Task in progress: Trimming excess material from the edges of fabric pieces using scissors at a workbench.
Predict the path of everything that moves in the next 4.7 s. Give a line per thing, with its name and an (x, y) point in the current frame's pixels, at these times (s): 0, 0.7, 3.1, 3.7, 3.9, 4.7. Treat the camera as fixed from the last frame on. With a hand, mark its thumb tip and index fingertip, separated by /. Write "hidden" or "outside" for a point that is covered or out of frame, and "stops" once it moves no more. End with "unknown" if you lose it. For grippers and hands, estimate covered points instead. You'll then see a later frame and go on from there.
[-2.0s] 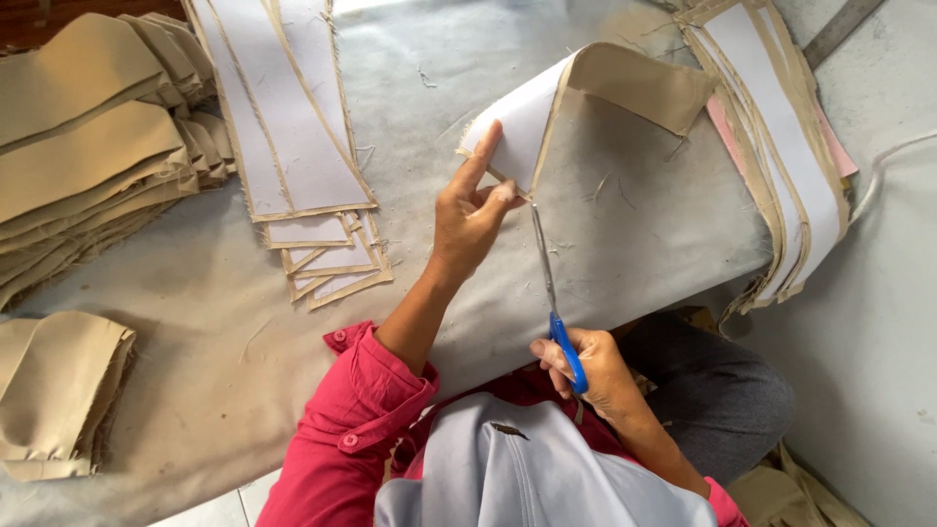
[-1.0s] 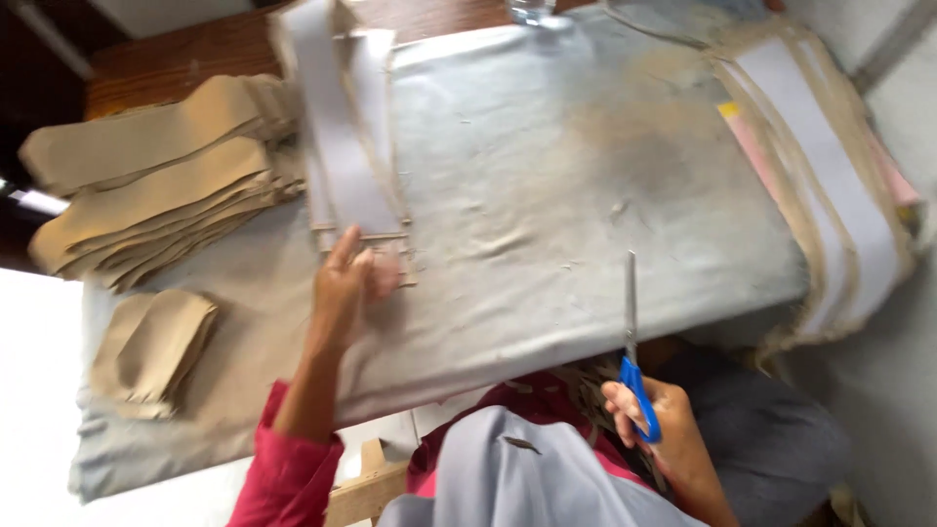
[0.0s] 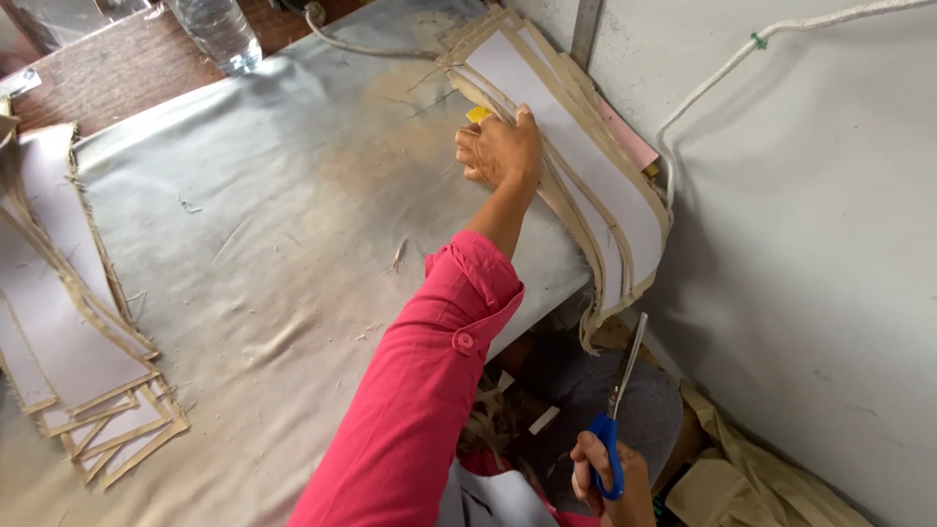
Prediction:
blue-handled scissors: (613, 405) (608, 411) (631, 424) (639, 430) (632, 429) (490, 414)
stack of white and beige fabric pieces: (568, 158) (509, 131) (474, 135) stops
white and beige fabric piece: hidden hidden hidden (633, 74) (610, 37) (186, 284)
left hand: (521, 106)/(506, 129) (402, 21)/outside outside (626, 65)/(672, 45) (571, 38)/outside (156, 284)/(182, 245)
right hand: (583, 427)/(576, 456) (577, 436)/(572, 464) (596, 440)/(586, 468) (603, 445)/(593, 473) (595, 444)/(586, 471) (467, 461)/(471, 479)

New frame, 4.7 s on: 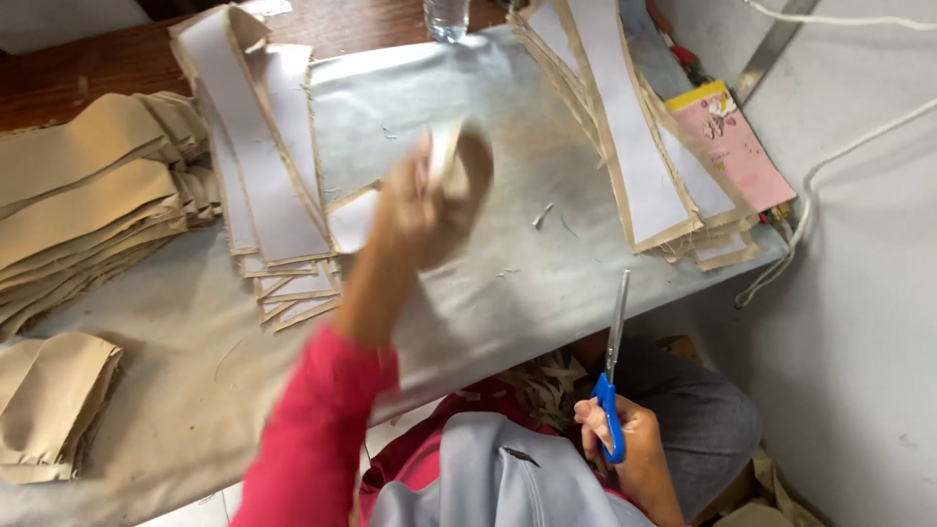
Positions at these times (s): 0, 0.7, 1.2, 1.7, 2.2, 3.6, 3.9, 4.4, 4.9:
blue-handled scissors: (609, 369) (608, 365) (568, 352) (547, 341) (542, 315) (509, 261) (508, 261) (510, 248) (511, 263)
white and beige fabric piece: (447, 168) (485, 57) (480, 167) (459, 167) (468, 169) (441, 124) (442, 121) (453, 127) (448, 127)
left hand: (430, 161)/(455, 138) (502, 111)/(501, 113) (552, 254)/(562, 249) (528, 225)/(548, 211) (528, 227)/(543, 225) (468, 162)/(480, 166) (471, 163)/(481, 162) (483, 172)/(489, 167) (470, 169)/(479, 159)
right hand: (578, 403)/(577, 421) (578, 400)/(576, 414) (540, 380)/(529, 393) (517, 373)/(511, 381) (509, 348)/(509, 372) (481, 291)/(487, 315) (479, 293)/(486, 318) (482, 277)/(485, 303) (484, 295)/(490, 319)

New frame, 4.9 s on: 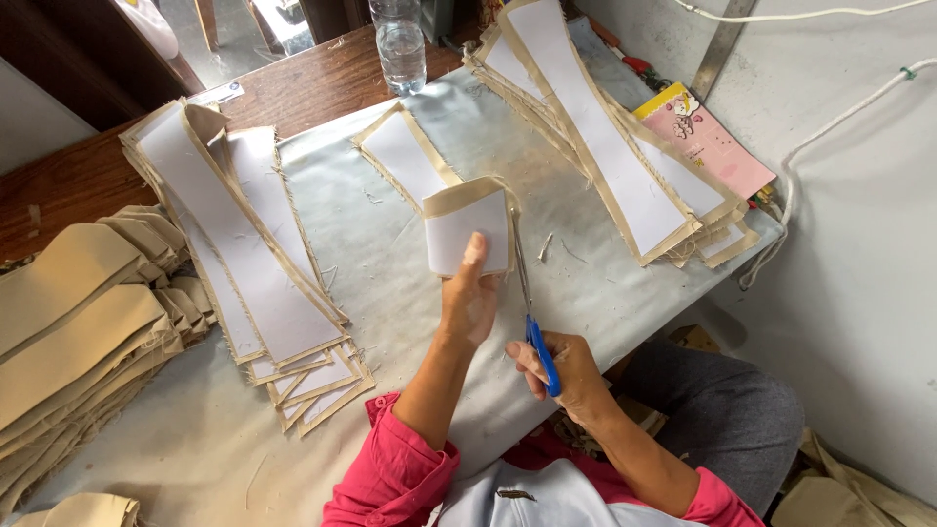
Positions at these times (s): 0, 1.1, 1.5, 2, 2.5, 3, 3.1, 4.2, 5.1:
blue-handled scissors: (529, 307) (534, 295) (539, 295) (544, 293) (542, 335) (535, 354) (536, 342) (538, 326) (541, 321)
white and beige fabric piece: (447, 195) (458, 213) (461, 214) (464, 214) (436, 184) (434, 189) (442, 190) (449, 196) (454, 196)
left hand: (479, 232)/(483, 218) (505, 240)/(507, 234) (507, 239)/(510, 232) (513, 238)/(512, 228) (462, 225)/(466, 212) (445, 218)/(451, 204) (462, 222)/(469, 211) (475, 221)/(485, 226) (487, 226)/(495, 238)
right hand: (510, 346)/(520, 369) (513, 329)/(509, 353) (517, 329)/(517, 355) (523, 325)/(521, 354) (530, 384)/(539, 400) (527, 404)/(543, 416) (527, 392)/(544, 408) (528, 369)/(536, 391) (526, 362)/(535, 386)

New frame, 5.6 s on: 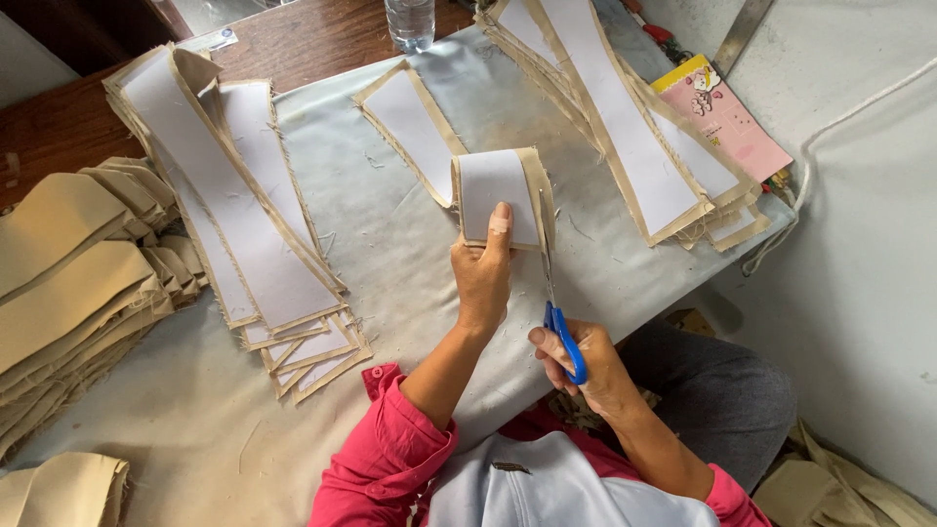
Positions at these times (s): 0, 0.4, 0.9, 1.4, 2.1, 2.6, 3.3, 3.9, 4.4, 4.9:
white and beige fabric piece: (471, 168) (472, 175) (478, 182) (473, 183) (476, 184) (483, 188) (485, 186) (498, 202) (497, 202) (505, 206)
left hand: (508, 201)/(514, 219) (488, 198)/(444, 163) (507, 246)/(504, 160) (506, 251)/(508, 164) (507, 238)/(507, 166) (513, 249)/(517, 176) (517, 244)/(518, 176) (527, 253)/(524, 173) (528, 241)/(522, 170) (530, 250)/(529, 170)
right hand: (531, 332)/(538, 358) (541, 336)/(551, 362) (541, 345)/(548, 367) (540, 347)/(546, 368) (538, 350)/(549, 374) (540, 348)/(544, 368) (535, 349)/(546, 374) (535, 344)/(536, 367) (530, 347)/(537, 373) (532, 344)/(533, 365)

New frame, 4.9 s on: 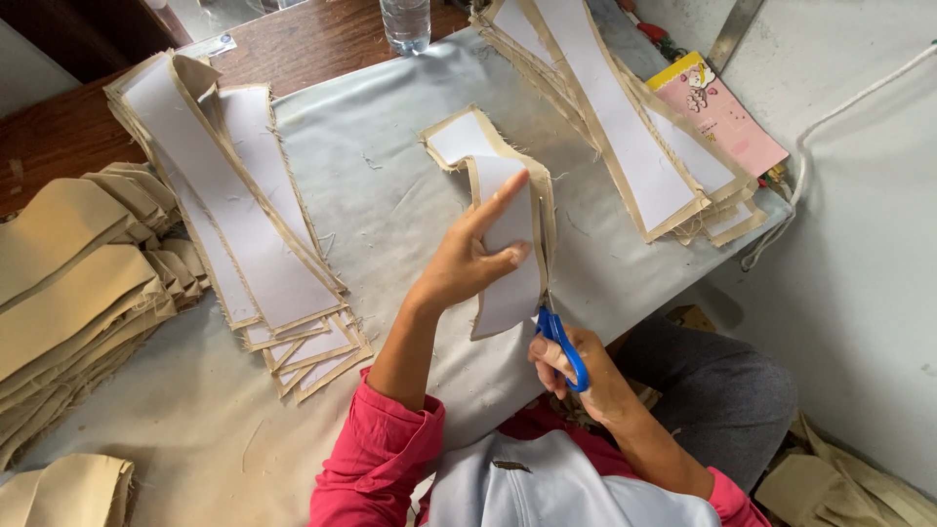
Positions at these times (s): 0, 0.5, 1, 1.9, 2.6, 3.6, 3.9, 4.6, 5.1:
blue-handled scissors: (546, 300) (547, 299) (555, 314) (557, 315) (562, 307) (583, 349) (581, 350) (566, 322) (584, 349)
white and beige fabric piece: (501, 202) (501, 204) (507, 217) (511, 221) (519, 230) (531, 256) (533, 255) (531, 262) (537, 263)
left hand: (526, 245)/(524, 165) (528, 243)/(524, 161) (518, 243)/(522, 183) (527, 239)/(521, 171) (533, 257)/(530, 175) (531, 249)/(513, 173) (533, 247)/(519, 170) (532, 236)/(517, 172) (539, 263)/(534, 168)
right hand: (531, 339)/(533, 361) (528, 336)/(530, 361) (527, 341)/(529, 361) (531, 338)/(532, 365) (544, 338)/(530, 358) (559, 344)/(540, 344) (554, 346)/(548, 352) (548, 353)/(545, 353) (561, 349)/(545, 350)

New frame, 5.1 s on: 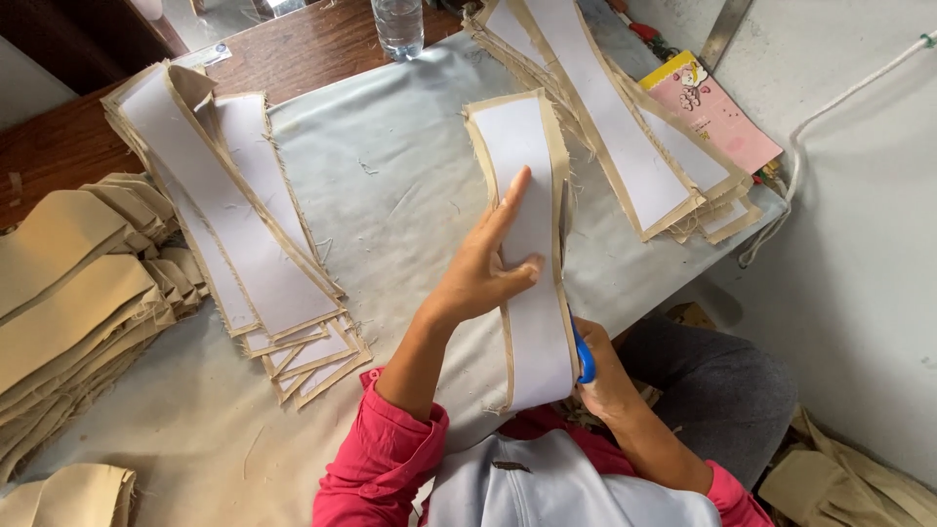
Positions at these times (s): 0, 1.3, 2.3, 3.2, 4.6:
blue-handled scissors: (581, 348) (585, 353) (585, 355) (584, 352) (586, 328)
white and beige fabric piece: (531, 263) (537, 271) (538, 278) (541, 284) (552, 291)
left hand: (534, 264)/(526, 170) (533, 268)/(528, 181) (524, 260)/(524, 184) (524, 258)/(527, 186) (541, 275)/(554, 204)
right hand: (558, 349)/(542, 351) (543, 345)/(544, 343) (552, 346)/(545, 344) (553, 342)/(540, 337) (557, 329)/(550, 340)

